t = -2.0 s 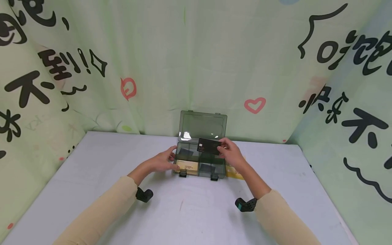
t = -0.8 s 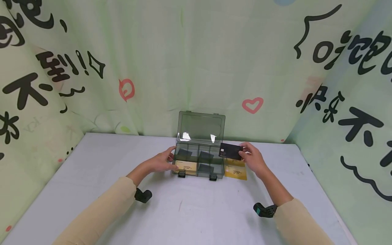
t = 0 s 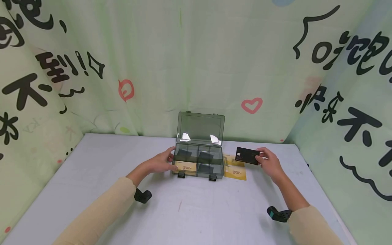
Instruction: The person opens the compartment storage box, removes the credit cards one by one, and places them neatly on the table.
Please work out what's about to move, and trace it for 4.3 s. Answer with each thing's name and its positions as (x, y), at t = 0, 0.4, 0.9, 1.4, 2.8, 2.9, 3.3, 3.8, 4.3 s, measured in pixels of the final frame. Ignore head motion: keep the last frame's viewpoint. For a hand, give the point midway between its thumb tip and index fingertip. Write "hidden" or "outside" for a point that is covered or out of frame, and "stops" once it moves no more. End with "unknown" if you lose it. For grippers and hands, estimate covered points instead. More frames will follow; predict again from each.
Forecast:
black credit card: (247, 156) (253, 158) (257, 162) stops
right hand: (259, 153) (265, 155) (269, 159) (266, 161) (249, 158) (247, 157) (239, 157) (226, 158) (215, 159)

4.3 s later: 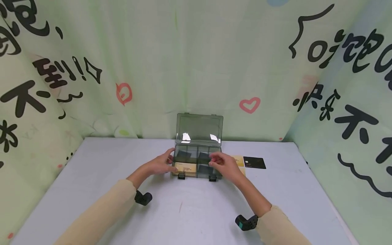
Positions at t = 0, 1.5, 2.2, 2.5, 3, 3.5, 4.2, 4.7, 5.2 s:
yellow credit card: (186, 167) (186, 167) (185, 168) (185, 167) (186, 167) (190, 158) (203, 159) (207, 156) (215, 157)
right hand: (214, 159) (198, 164) (197, 165) (197, 165) (199, 166) (205, 158) (216, 157) (220, 156) (228, 156)

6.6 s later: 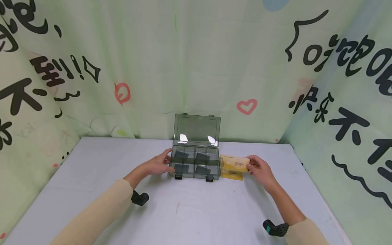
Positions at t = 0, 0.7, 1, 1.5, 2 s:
yellow credit card: (237, 164) (249, 169) (252, 171) (255, 176) (255, 176)
right hand: (250, 161) (261, 165) (264, 166) (267, 172) (265, 172)

